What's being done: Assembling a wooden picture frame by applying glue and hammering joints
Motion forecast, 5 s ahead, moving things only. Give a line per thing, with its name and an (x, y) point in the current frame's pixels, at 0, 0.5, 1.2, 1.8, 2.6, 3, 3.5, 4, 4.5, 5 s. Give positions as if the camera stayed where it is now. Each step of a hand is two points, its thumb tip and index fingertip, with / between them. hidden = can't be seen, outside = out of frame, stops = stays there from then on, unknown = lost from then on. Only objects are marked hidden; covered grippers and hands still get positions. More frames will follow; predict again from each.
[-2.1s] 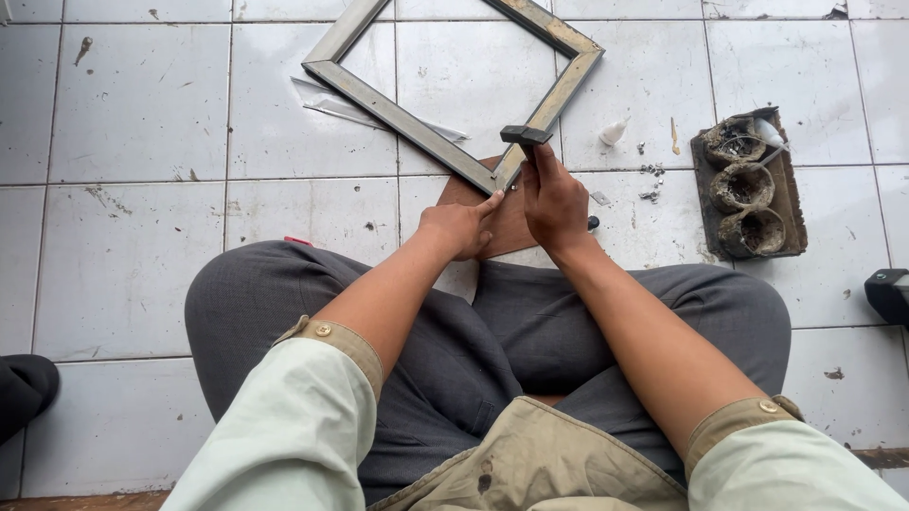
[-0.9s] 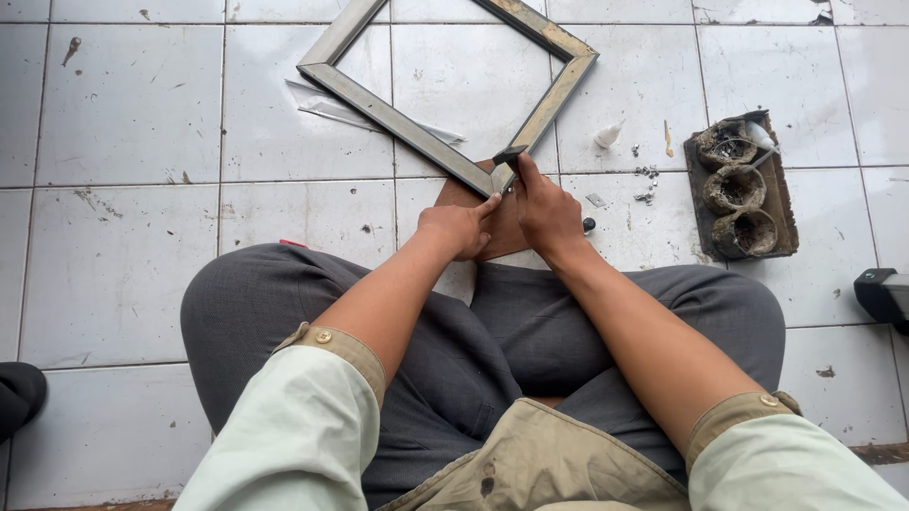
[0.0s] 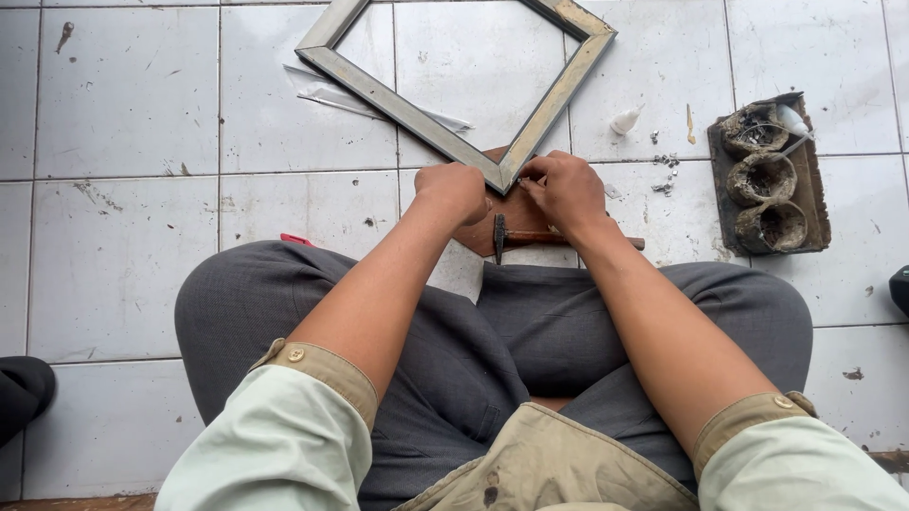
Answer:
left hand: (483, 197)/(467, 196) (472, 199)/(468, 187) (466, 194)/(480, 167) stops
right hand: (528, 184)/(524, 175) (531, 182)/(530, 177) (505, 181)/(507, 174) (509, 177)/(501, 171) (504, 181)/(499, 173) (506, 166)/(502, 159) (509, 177)/(494, 164) (509, 178)/(495, 148) stops

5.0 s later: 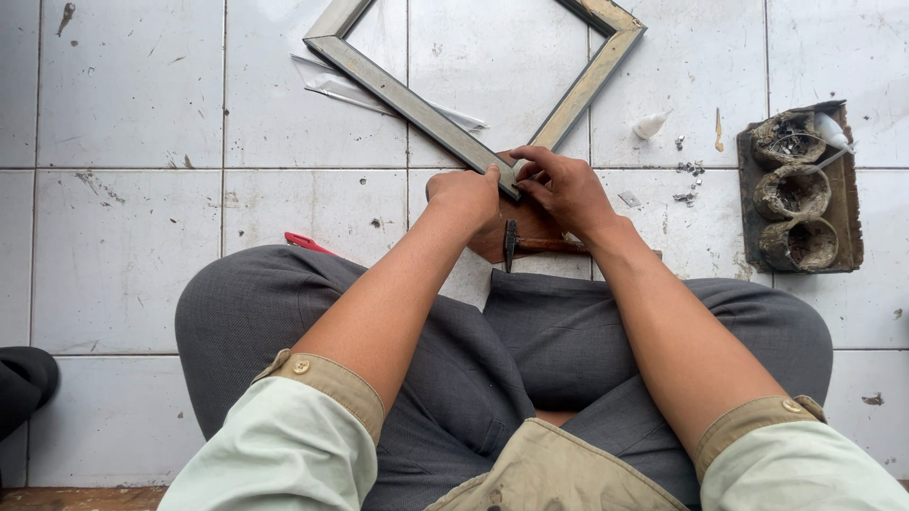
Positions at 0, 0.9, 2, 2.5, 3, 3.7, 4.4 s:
small hammer with wooden handle: (547, 246) (559, 232) (544, 190) (540, 198) (544, 192) (541, 206) (552, 217)
left hand: (482, 199)/(496, 171) (480, 225)/(501, 187) (477, 223)/(498, 189) (473, 226)/(498, 193) (473, 225)/(498, 192) (474, 226)/(498, 192) (486, 205)/(495, 192)
right hand: (522, 186)/(511, 153) (553, 254)/(567, 238) (531, 196)/(534, 176) (527, 201)/(524, 183) (530, 200)/(534, 184) (525, 207)/(529, 195) (540, 228)/(550, 225)

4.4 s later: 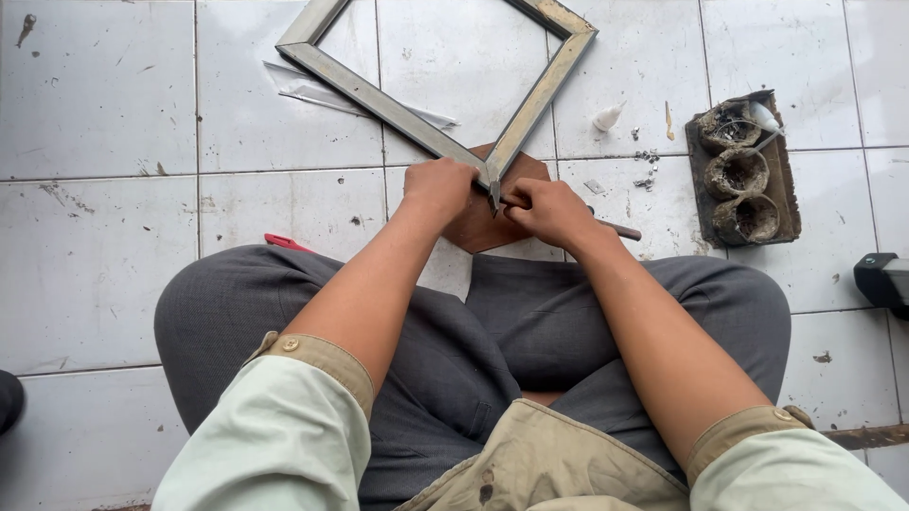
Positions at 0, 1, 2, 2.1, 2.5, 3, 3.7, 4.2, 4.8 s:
wooden picture frame: (438, 44) (466, 30) (468, 18) (471, 23) (480, 32) (482, 38) (498, 51) (500, 43) (481, 41)
small hammer with wooden handle: (524, 203) (523, 233) stops
left hand: (462, 194)/(470, 182) (492, 67)/(478, 5) (396, 104)/(430, 121) (406, 108)/(440, 125) (435, 112)/(432, 135) (436, 118)/(421, 143) (405, 228)/(401, 187) (508, 201)/(507, 177) (490, 239)/(487, 200)
right hand: (514, 211)/(523, 208) (562, 118)/(549, 126) (493, 134)/(490, 143) (497, 130)/(496, 140) (507, 143)/(510, 153) (527, 149)/(529, 150) (671, 224)/(669, 222) (661, 185)/(654, 173) (639, 178)/(640, 177)

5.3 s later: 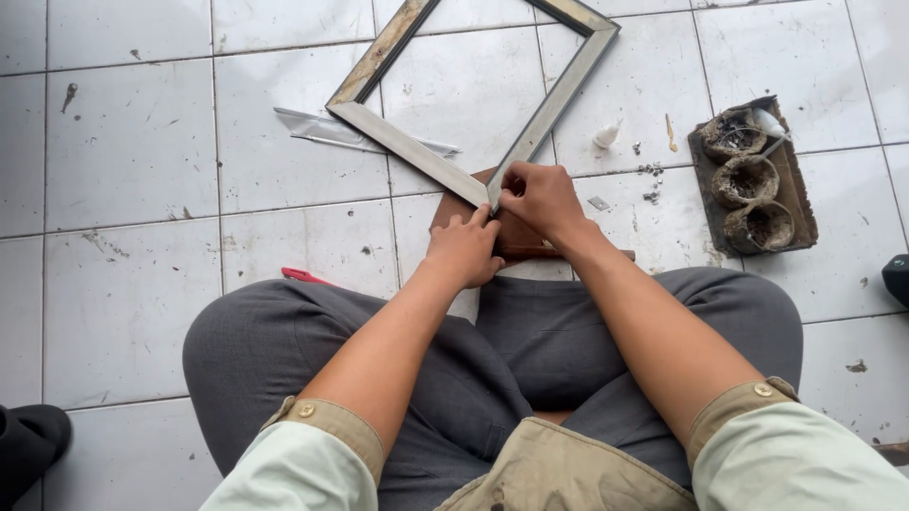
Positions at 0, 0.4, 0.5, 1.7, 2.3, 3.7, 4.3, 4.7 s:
small hammer with wooden handle: (530, 251) (530, 251) (530, 251) (530, 251) (512, 252) (519, 182) (510, 196) (521, 183)
left hand: (498, 262)/(493, 227) (500, 259)/(493, 227) (500, 259)/(493, 227) (501, 260)/(493, 226) (488, 246)/(474, 218) (474, 255)/(487, 215) (468, 257)/(487, 214) (466, 256)/(488, 213)
right hand: (503, 190)/(503, 185) (495, 192)/(489, 184) (493, 191)/(487, 183) (488, 191)/(485, 181) (516, 251)/(505, 234) (514, 192)/(509, 164) (501, 203)/(496, 177) (512, 196)/(511, 169)

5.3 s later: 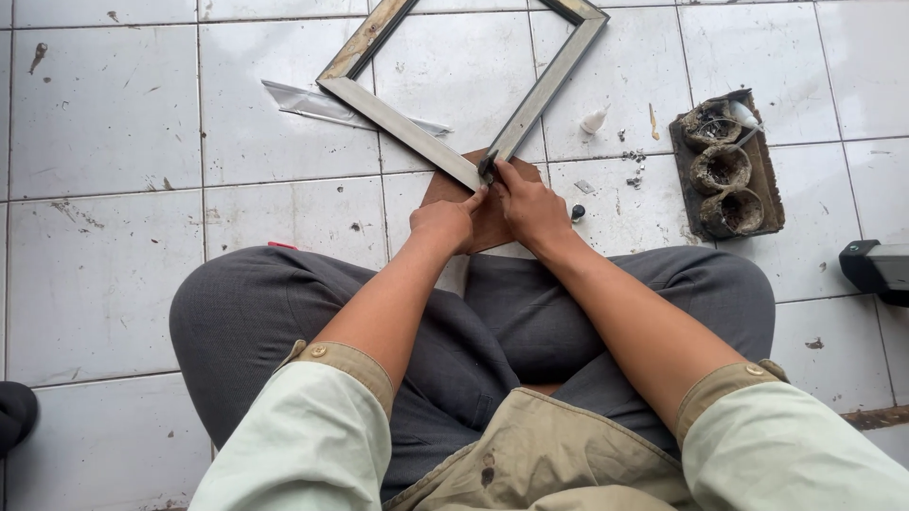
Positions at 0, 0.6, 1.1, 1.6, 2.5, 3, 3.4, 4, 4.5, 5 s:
wooden picture frame: (462, 55) (464, 57) (474, 49) (481, 46) (469, 49) (465, 47) (466, 46) (466, 48) (460, 52) (454, 59)
small hammer with wooden handle: (508, 182) (510, 209) (512, 235) (512, 235) (512, 235) (512, 235) (512, 235) (512, 235) (497, 233) (528, 177)
left hand: (461, 237)/(479, 190) (460, 193)/(456, 192) (486, 174)/(464, 196) (490, 186)/(465, 203) (467, 199)/(456, 175) (465, 216)/(479, 191) (471, 214)/(478, 191) (469, 220)/(480, 189) (454, 219)/(456, 202) (460, 229)/(473, 194)
right hand: (502, 181)/(499, 161) (515, 220)/(512, 204) (587, 169)/(589, 169) (653, 167)/(649, 158) (526, 119)/(523, 107) (494, 165)/(481, 153) (485, 174)/(472, 141) (487, 176)/(476, 143) (491, 252)/(489, 221) (515, 186)/(527, 170)

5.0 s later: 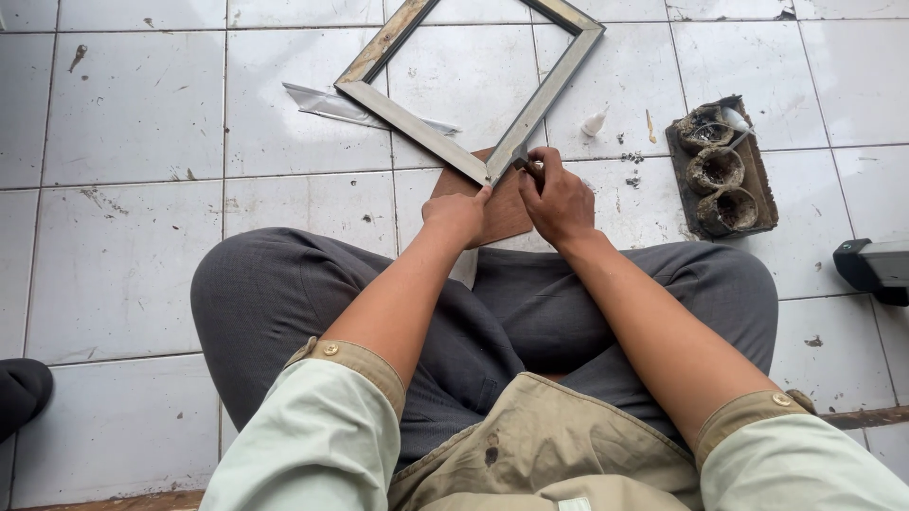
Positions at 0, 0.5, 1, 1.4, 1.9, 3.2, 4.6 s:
wooden picture frame: (469, 60) (474, 59) (474, 57) (474, 58) (473, 60) (472, 61) (487, 42)
small hammer with wooden handle: (535, 173) (519, 179) (525, 162) (511, 194) (526, 166) (514, 191) (519, 234)
left hand: (471, 219)/(483, 188) (468, 226)/(489, 194) (466, 229)/(489, 192) (467, 224)/(488, 192) (469, 228)/(489, 194) (472, 227)/(489, 196) (479, 171)/(493, 145)
right hand: (524, 173)/(535, 160) (514, 177)/(511, 162) (521, 162)/(520, 144) (503, 191)/(499, 174) (516, 163)/(519, 156) (509, 183)/(509, 178) (513, 208)/(523, 216)

